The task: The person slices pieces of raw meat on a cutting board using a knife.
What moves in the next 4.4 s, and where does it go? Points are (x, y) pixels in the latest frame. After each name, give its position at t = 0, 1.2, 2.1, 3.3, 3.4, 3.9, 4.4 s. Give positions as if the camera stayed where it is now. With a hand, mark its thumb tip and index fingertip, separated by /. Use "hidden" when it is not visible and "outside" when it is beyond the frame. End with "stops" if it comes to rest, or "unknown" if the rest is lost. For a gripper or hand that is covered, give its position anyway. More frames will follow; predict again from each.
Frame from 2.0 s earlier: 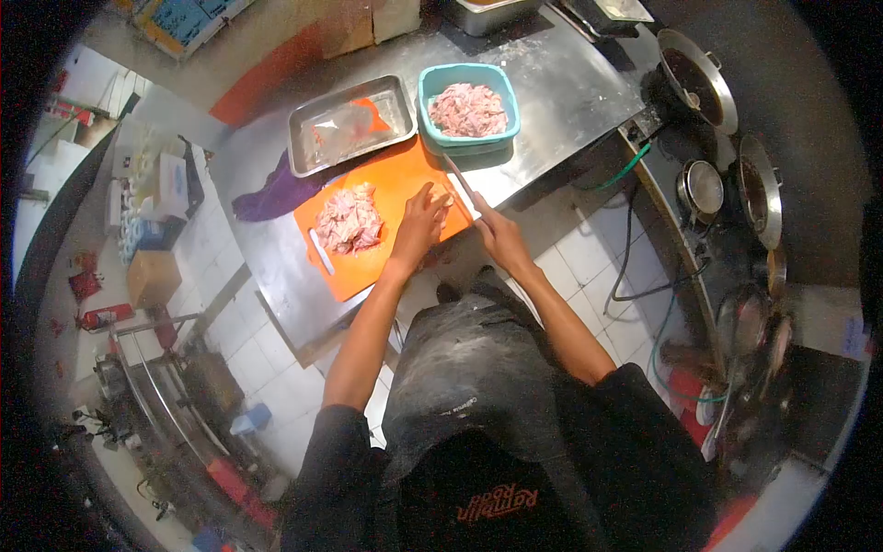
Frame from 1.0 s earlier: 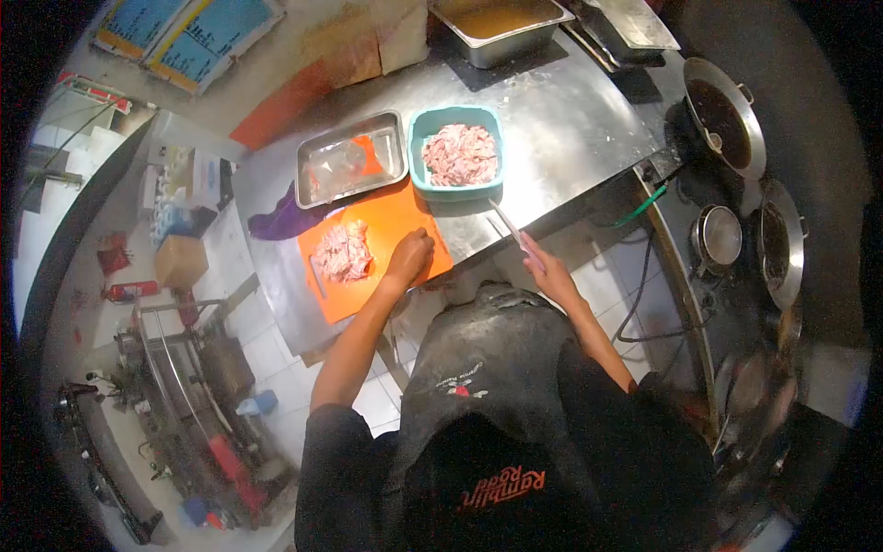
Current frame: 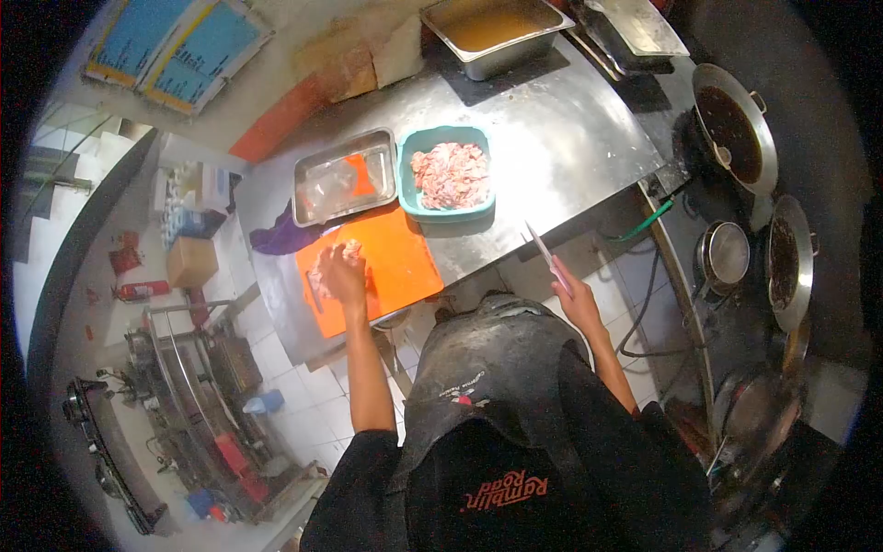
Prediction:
kitchen knife with pale handle: (545, 253) (422, 265) (411, 280) (421, 264) (413, 272) (407, 266) (406, 276)
strip of raw meat: (345, 254) (388, 266) (382, 286) (387, 276) (385, 280) (380, 283) (389, 277)
left hand: (356, 251)/(343, 243) (386, 278)/(377, 267) (381, 296)/(369, 286) (383, 291)/(378, 281) (377, 296)/(373, 286) (367, 299)/(361, 291) (386, 286)/(382, 281)
right hand: (555, 285)/(556, 257) (446, 288)/(431, 261) (435, 297)/(418, 276) (443, 288)/(430, 261) (441, 293)/(425, 267) (436, 291)/(416, 267) (439, 301)/(416, 275)

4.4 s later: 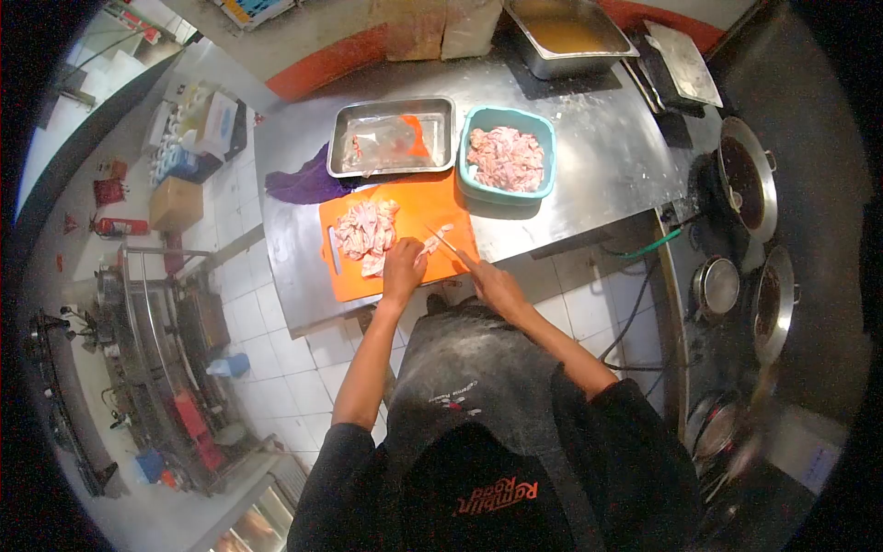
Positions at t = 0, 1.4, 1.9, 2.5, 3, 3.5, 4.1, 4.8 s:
kitchen knife with pale handle: (450, 247) (460, 269) (451, 260) (422, 254) (423, 254) (434, 277) (461, 250) (452, 259)
right hand: (478, 279)/(463, 248) (489, 305)/(469, 268) (469, 293)/(460, 258) (437, 289)/(428, 254) (439, 297)/(431, 259) (449, 313)/(439, 275) (467, 279)/(465, 248) (468, 295)/(458, 263)

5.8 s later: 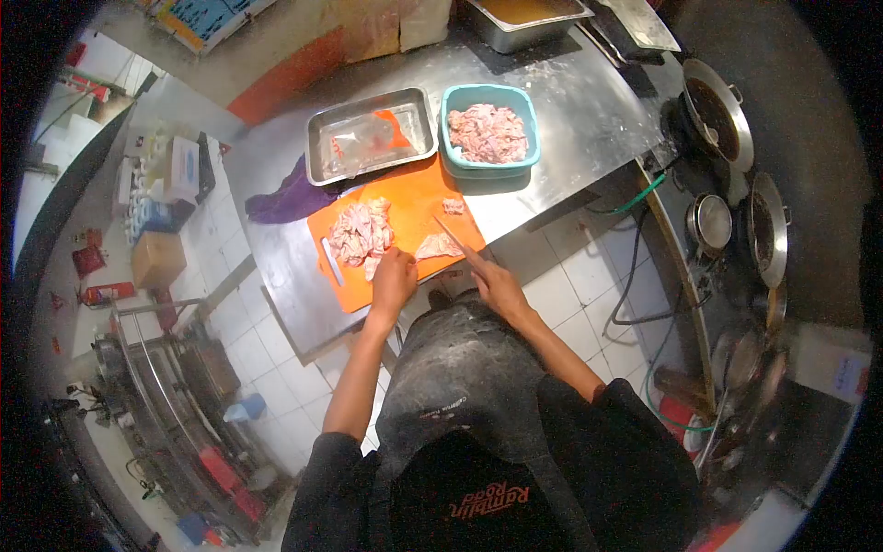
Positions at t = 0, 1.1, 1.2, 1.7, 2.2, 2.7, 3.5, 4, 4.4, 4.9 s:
kitchen knife with pale handle: (459, 244) (465, 248) (464, 258) (461, 254) (459, 259) (445, 242) (468, 269) (446, 267) stops
left hand: (416, 269)/(411, 262) (440, 248)/(436, 236) (438, 249)/(434, 240) (436, 250)/(431, 243) (443, 246)/(439, 240) (442, 245)/(441, 243) (429, 261)/(422, 247) (432, 254)/(430, 246) stops
right hand: (475, 275)/(468, 244) (478, 284)/(475, 252) (483, 290)/(477, 258) (482, 289)/(470, 256) (476, 295)/(468, 262) (461, 277)/(453, 241) (488, 313)/(478, 275) (460, 304)/(453, 266) stops

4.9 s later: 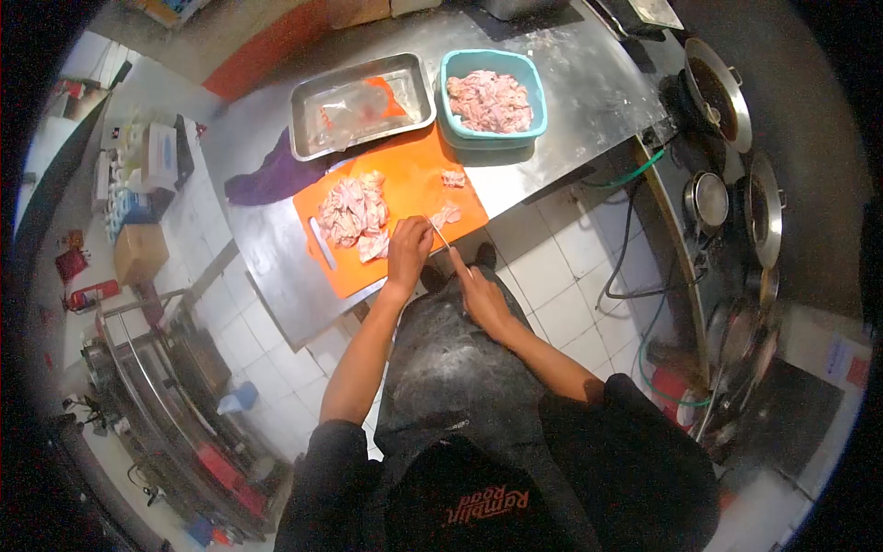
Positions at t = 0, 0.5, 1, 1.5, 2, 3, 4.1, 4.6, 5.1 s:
kitchen knife with pale handle: (447, 246) (450, 250) (455, 250) (462, 222) (447, 231) (436, 234) (443, 242) (445, 242) (437, 234)
left hand: (431, 231)/(428, 225) (430, 232)/(429, 226) (430, 233)/(428, 227) (419, 235)/(414, 233) (411, 236)/(408, 231) (428, 233)/(425, 230) stops
right hand: (467, 287)/(455, 248) (473, 290)/(460, 252) (483, 290)/(466, 252) (475, 259)/(471, 225) (468, 268)/(462, 234) (463, 273)/(444, 235) (471, 280)/(452, 240) (471, 276)/(452, 239) (469, 269)/(446, 232)

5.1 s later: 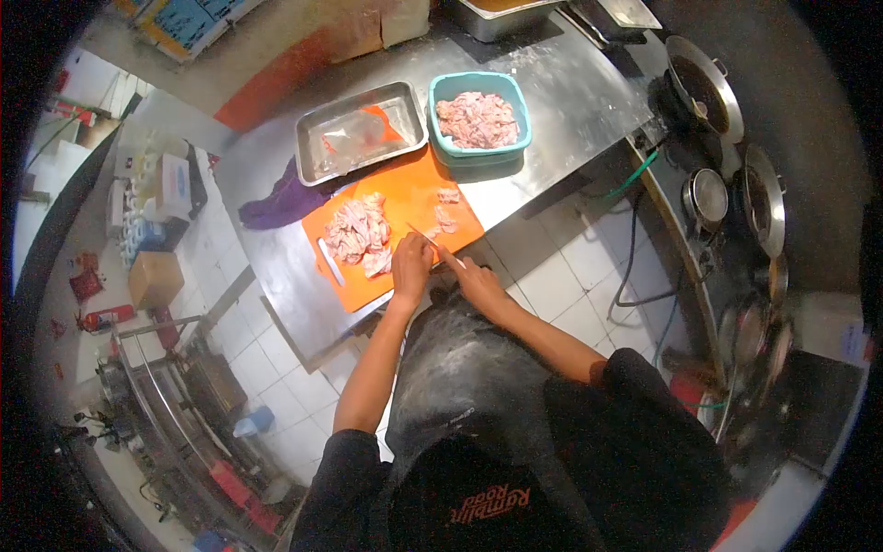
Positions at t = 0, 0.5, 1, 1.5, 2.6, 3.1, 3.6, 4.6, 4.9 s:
kitchen knife with pale handle: (436, 247) (454, 244) (490, 209) (535, 198) (537, 179) (519, 189) (477, 207) (466, 206) (472, 201)
strip of raw meat: (430, 233) (446, 222) (450, 222) (441, 223) hidden hidden hidden hidden hidden
long strip of raw meat: hidden hidden hidden hidden (376, 248) (421, 210) (425, 214) (422, 235) (427, 225)
left hand: (428, 247)/(425, 244) (415, 252)/(412, 251) (449, 226)/(457, 194) (447, 222)/(446, 214) (388, 260)/(387, 256) (400, 206)/(394, 206) (424, 224)/(416, 211) (420, 241)/(410, 239) (433, 222)/(420, 226)
right hand: (469, 279)/(444, 244) (483, 275)/(459, 241) (515, 240)/(504, 211) (552, 223)/(545, 194) (558, 208)/(549, 180) (540, 215)/(531, 188) (507, 230)/(491, 203) (496, 227)/(477, 204) (499, 227)/(480, 201)

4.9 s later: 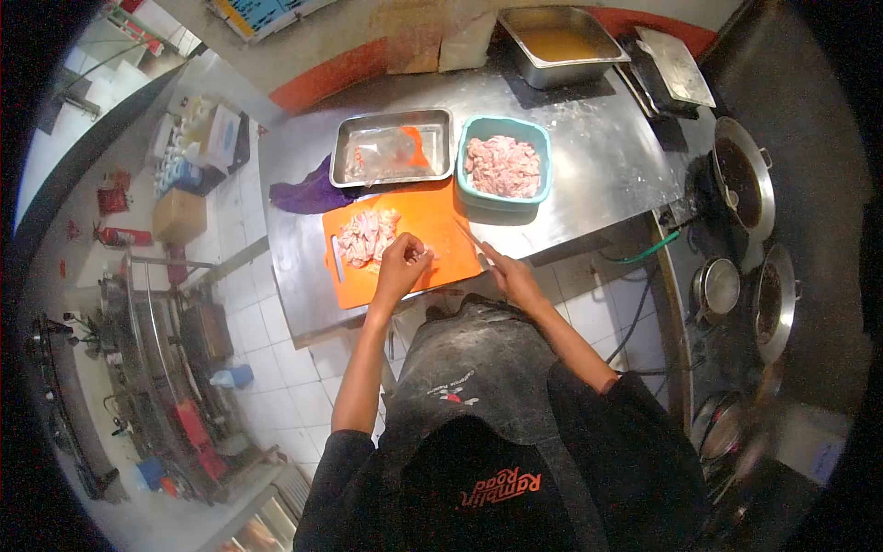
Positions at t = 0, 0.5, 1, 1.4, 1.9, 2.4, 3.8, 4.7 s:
kitchen knife with pale handle: (476, 241) (474, 237) (481, 233) (467, 260) (470, 247) (464, 251) (464, 275) (454, 264)
long strip of raw meat: (425, 254) (453, 255) (449, 241) (446, 257) (431, 261) (425, 268) (426, 265) (419, 268)
left hand: (431, 253)/(419, 254) (447, 259)/(440, 243) (442, 245)/(441, 237) (439, 260)/(433, 243) (423, 279)/(408, 274) (406, 286)/(404, 278) (447, 269)/(447, 258) (448, 261)/(448, 256)
right hand: (494, 272)/(483, 244) (491, 270)/(484, 242) (497, 265)/(495, 238) (487, 287)/(475, 260) (490, 278)/(481, 252) (487, 282)/(476, 252) (481, 312)/(471, 276) (472, 306)/(463, 268)

